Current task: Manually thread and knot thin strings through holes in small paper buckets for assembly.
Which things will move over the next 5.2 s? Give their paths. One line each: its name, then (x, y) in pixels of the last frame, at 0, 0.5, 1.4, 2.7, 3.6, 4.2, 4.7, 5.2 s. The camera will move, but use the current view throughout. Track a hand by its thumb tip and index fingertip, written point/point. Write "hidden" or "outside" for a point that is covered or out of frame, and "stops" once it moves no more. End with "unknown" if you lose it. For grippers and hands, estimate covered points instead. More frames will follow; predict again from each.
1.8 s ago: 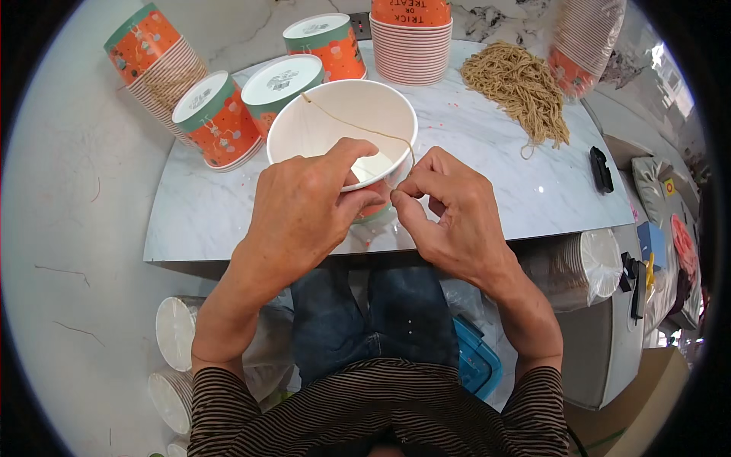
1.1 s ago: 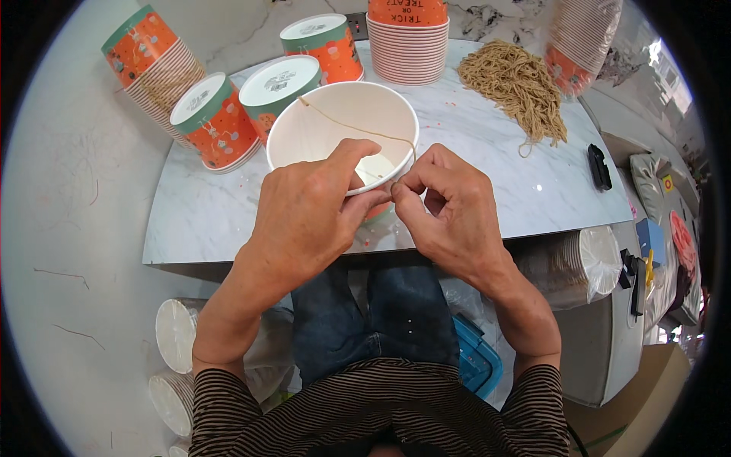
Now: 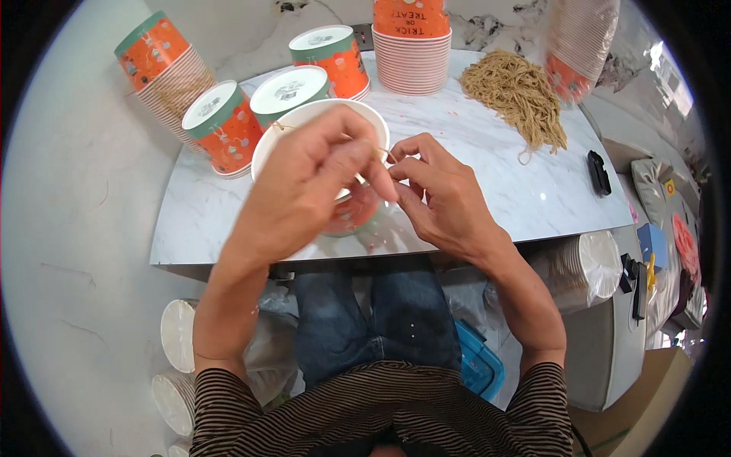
thin tan string: (385, 152) (402, 151) (390, 178) (369, 182) (364, 182) (365, 185) stops
left hand: (364, 142)/(372, 159) (384, 155)/(376, 166) (384, 166)/(377, 180) (352, 182)/(359, 181) (347, 181)/(346, 174) (340, 179)/(346, 173) (354, 181)/(352, 185) (357, 183)/(357, 184)
right hand: (393, 190)/(393, 179) (417, 183)/(417, 175) (395, 202)/(394, 181) (376, 192)/(360, 173) (373, 196)/(376, 187) (378, 195)/(376, 184) (382, 196)/(387, 185) (372, 199)/(374, 191)

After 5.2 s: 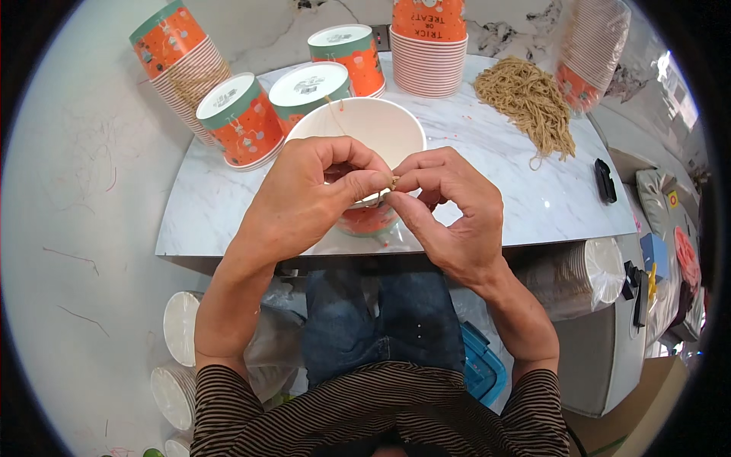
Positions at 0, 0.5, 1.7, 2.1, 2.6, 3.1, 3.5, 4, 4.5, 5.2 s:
orange and green paper bucket: (359, 161) (359, 161) (347, 161) (357, 170) (383, 170) (364, 154) (367, 154) (383, 179) (387, 50) (183, 188)
thin tan string: (393, 181) (389, 182) (395, 166) (422, 188) (443, 191) (432, 176) (429, 188) (407, 155) hidden hidden
left hand: (382, 178)/(381, 180) (376, 172)/(379, 161) (384, 207)/(387, 184) (375, 197)/(373, 191) (355, 218)/(370, 179) (381, 206)/(404, 171) (361, 206)/(378, 200) (327, 161)/(323, 131) (180, 126)/(183, 118) (169, 186)/(169, 173)
right hand: (396, 195)/(399, 186) (406, 188)/(406, 181) (406, 173)/(406, 172) (436, 172)/(434, 155) (452, 196)/(451, 178) (431, 232)/(400, 215) (449, 199)/(432, 184) (448, 190)/(436, 148) (453, 54)/(433, 50) (178, 147)/(192, 160)

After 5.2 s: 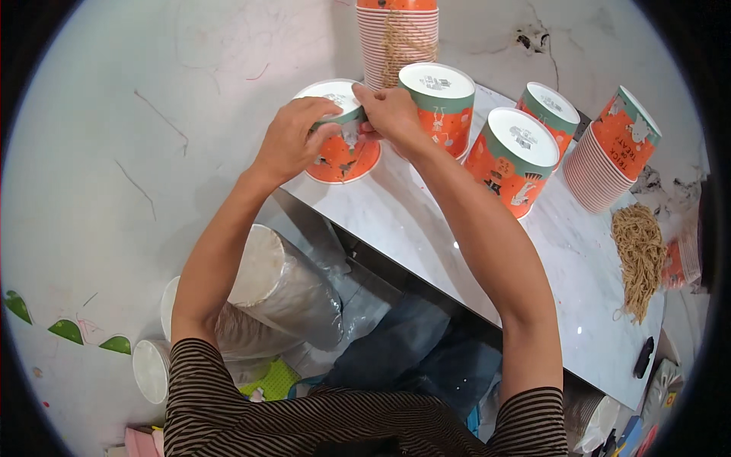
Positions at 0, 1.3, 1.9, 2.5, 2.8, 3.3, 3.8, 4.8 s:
orange and green paper bucket: (339, 134) (331, 120) stops
orange and green paper bucket: (511, 163) (529, 180) (559, 218) (551, 216) (551, 216) (551, 216) (551, 216) (564, 239)
thin tan string: hidden hidden (625, 305) (606, 316) (586, 325) (578, 327) (574, 334) (575, 327)
left hand: (329, 123)/(337, 110) (531, 202)/(524, 184) (563, 278)/(587, 262) (576, 321)/(569, 323) (563, 334)/(561, 330) (555, 318)/(561, 297) (548, 310)/(561, 272) (539, 260)/(560, 249)
right hand: (356, 91)/(359, 112) (565, 220)/(561, 218) (608, 314)/(611, 316) (575, 340)/(583, 341) (544, 345)/(552, 348) (541, 342)/(548, 343) (548, 346)/(566, 325) (586, 311)/(577, 310)

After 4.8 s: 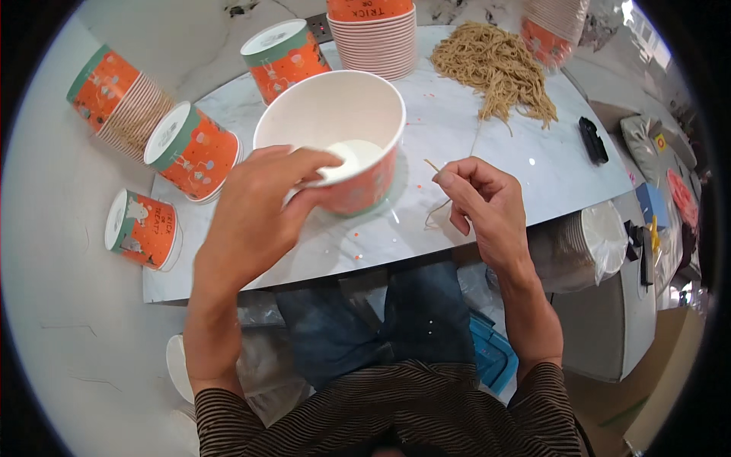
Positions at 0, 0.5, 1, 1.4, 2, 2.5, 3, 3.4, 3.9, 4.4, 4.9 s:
orange and green paper bucket: (336, 143) (328, 154) (328, 155) (329, 156) (329, 159) (324, 163) (286, 168) (294, 175) stops
thin tan string: (448, 200) (464, 182) (466, 172) (466, 172) (464, 171) (427, 205) (426, 172) (412, 192) (363, 192) (375, 180) (384, 159)
left hand: (321, 190)/(330, 159) (354, 207)/(357, 164) (356, 210)/(357, 162) (357, 211)/(360, 163) (347, 196)/(372, 164) (352, 186)/(357, 181) (360, 159)/(358, 158) (364, 177)/(357, 182) (329, 138)/(335, 137) (350, 169)/(348, 192) (356, 172)/(352, 194)
right hand: (443, 175)/(437, 182) (408, 211)/(408, 208) (402, 202)/(403, 198) (397, 200)/(399, 198) (391, 202)/(393, 200) (389, 206)/(391, 202) (363, 213)/(363, 214) (398, 161)/(401, 155) (387, 186)/(391, 180) (376, 157)/(378, 149) (375, 194)/(371, 164)

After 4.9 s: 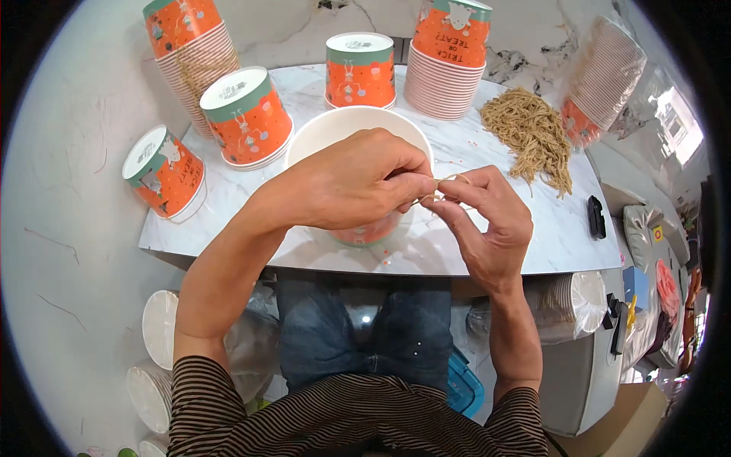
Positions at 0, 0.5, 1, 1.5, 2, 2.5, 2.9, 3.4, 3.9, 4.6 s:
orange and green paper bucket: (360, 171) (360, 171) (347, 172) (346, 175) (348, 178) (341, 177) (343, 184) (345, 183) (345, 185) (350, 181)
thin tan string: (449, 183) (428, 208) (427, 215) (423, 213) (414, 216) (417, 217) (417, 206) (417, 211) (418, 210) (427, 214)
left hand: (426, 186)/(412, 203) (414, 191)/(424, 171) (415, 220)/(436, 194) (408, 214)/(416, 208) (412, 206)/(412, 194) (399, 202)/(408, 196) (403, 200)/(394, 204) (402, 203)/(397, 207) (405, 206)/(399, 210) (397, 216)/(407, 197)
right hand: (430, 209)/(438, 184) (439, 210)/(443, 209) (433, 219)/(430, 220) (422, 214)/(415, 205) (412, 221)/(413, 217) (417, 224)/(420, 213) (421, 215)/(424, 202) (415, 222)/(421, 206) (422, 223)/(424, 209) (440, 222)/(445, 214)

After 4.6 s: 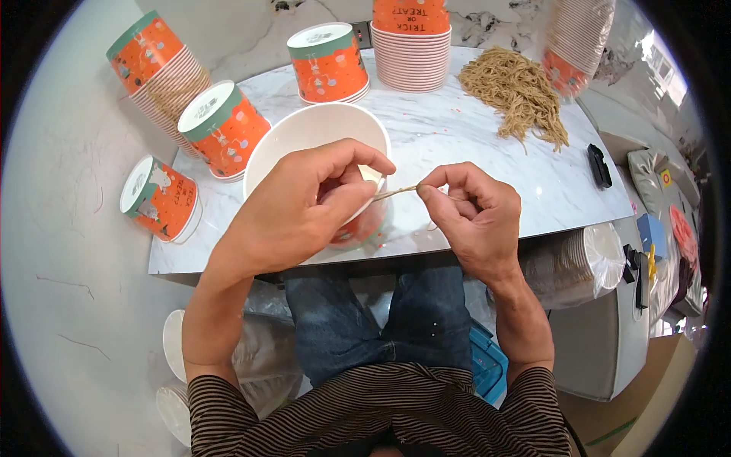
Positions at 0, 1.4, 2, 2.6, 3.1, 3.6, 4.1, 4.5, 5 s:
orange and green paper bucket: (322, 171) (320, 134) (326, 127) (302, 160) (312, 153) stops
thin tan string: (405, 190) (445, 197) (477, 109) (369, 88) (361, 116) (361, 150) (375, 189) (407, 192) (422, 209)
left hand: (372, 197)/(381, 175) (274, 162)/(287, 147) (399, 122)/(394, 85) (280, 196)/(305, 170) (333, 197)/(333, 164) (317, 208)/(322, 178) (364, 199)/(382, 152) (399, 208)/(415, 166) (414, 198)/(418, 194)
right hand: (423, 195)/(426, 186) (551, 203)/(531, 204) (480, 9)/outside (502, 32)/(483, 30) (383, 181)/(379, 193) (406, 173)/(388, 162) (407, 194)/(393, 136) (417, 198)/(406, 126) (427, 212)/(398, 140)

